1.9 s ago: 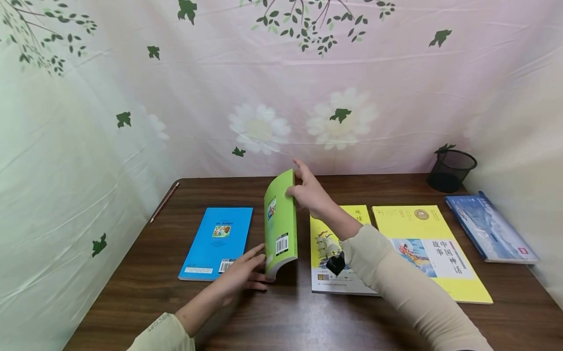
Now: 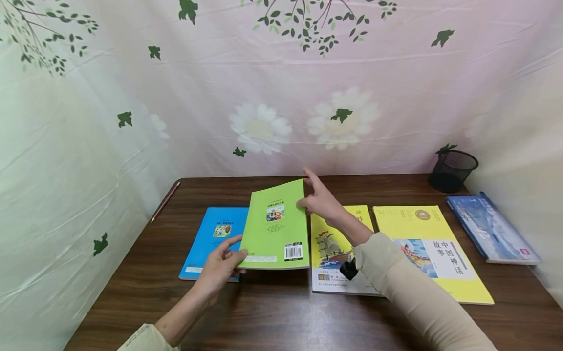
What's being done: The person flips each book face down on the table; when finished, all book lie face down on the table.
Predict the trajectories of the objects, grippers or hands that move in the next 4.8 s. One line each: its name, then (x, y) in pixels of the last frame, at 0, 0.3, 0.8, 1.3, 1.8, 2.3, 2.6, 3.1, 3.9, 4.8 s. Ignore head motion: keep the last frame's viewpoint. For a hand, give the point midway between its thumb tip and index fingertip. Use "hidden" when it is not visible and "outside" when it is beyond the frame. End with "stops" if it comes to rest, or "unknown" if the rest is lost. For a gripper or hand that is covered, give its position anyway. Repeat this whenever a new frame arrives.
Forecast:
green paperback book: (276, 225) (277, 228) (276, 231) (276, 235) (276, 239) (276, 242) (275, 242) (277, 243) stops
left hand: (247, 245) (248, 246) (248, 246) (248, 248) (248, 251) (248, 252) (247, 252) (250, 256) (251, 260) (248, 262)
right hand: (304, 184) (304, 188) (303, 191) (302, 196) (301, 201) (301, 204) (301, 205) (302, 207) stops

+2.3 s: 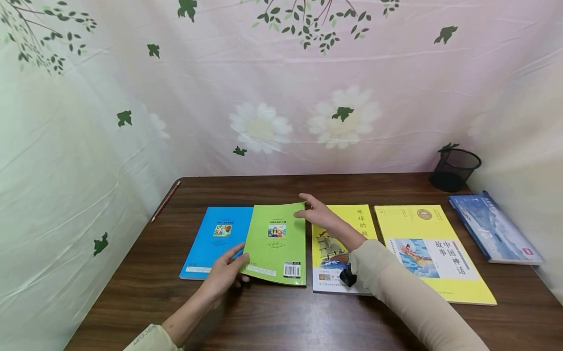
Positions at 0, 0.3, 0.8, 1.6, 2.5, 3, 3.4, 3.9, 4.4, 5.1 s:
left hand: (249, 252) (248, 252) (250, 256) (252, 260) (248, 262) (253, 277) (259, 283) (259, 282) (257, 279) (255, 280)

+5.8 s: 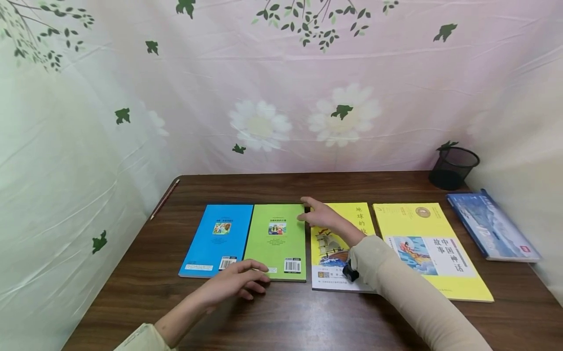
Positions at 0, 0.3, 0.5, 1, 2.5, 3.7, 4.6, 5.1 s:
left hand: (268, 273) (287, 275) (297, 275) (312, 272) (313, 275) (312, 279) (325, 279) (324, 269)
right hand: (304, 208) (304, 207) (305, 208) (326, 209) (362, 212) stops

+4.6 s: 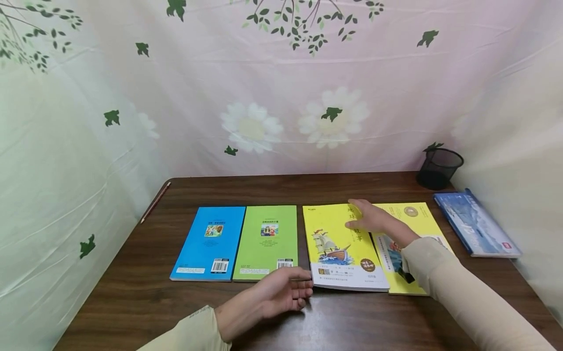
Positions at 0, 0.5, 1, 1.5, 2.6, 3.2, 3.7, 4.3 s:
left hand: (316, 279) (315, 268) (308, 259) (300, 248) (305, 239) (309, 240) (312, 241) (320, 240)
right hand: (352, 212) (352, 212) (351, 212) (344, 211) (306, 196) (307, 195) (309, 190) (315, 180)

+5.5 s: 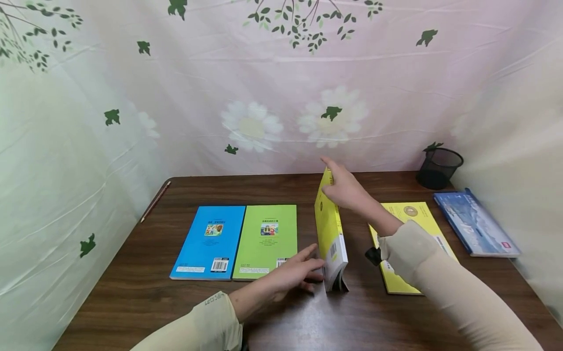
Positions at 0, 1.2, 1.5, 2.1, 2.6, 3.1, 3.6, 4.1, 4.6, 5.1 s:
yellow and white book with sailing ship cover: (331, 228) (339, 213) (339, 213) (343, 212) (340, 214) (340, 217) (338, 222) (338, 227) (337, 231) (336, 234)
left hand: (324, 255) (328, 255) (331, 254) (326, 253) (315, 250) (314, 250) (313, 251) (313, 250) (315, 252) (317, 254)
right hand: (329, 170) (352, 154) (354, 153) (358, 152) (360, 160) (362, 164) (361, 174) (362, 183) (360, 187) (359, 189)

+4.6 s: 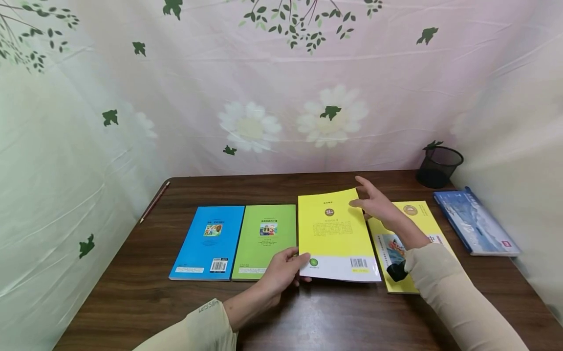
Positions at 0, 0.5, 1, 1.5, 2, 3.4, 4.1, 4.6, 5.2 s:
left hand: (313, 255) (314, 258) (309, 257) (302, 257) (302, 260) (320, 289) (316, 288) stops
right hand: (359, 189) (358, 191) (358, 192) (358, 195) (357, 195) (357, 200) stops

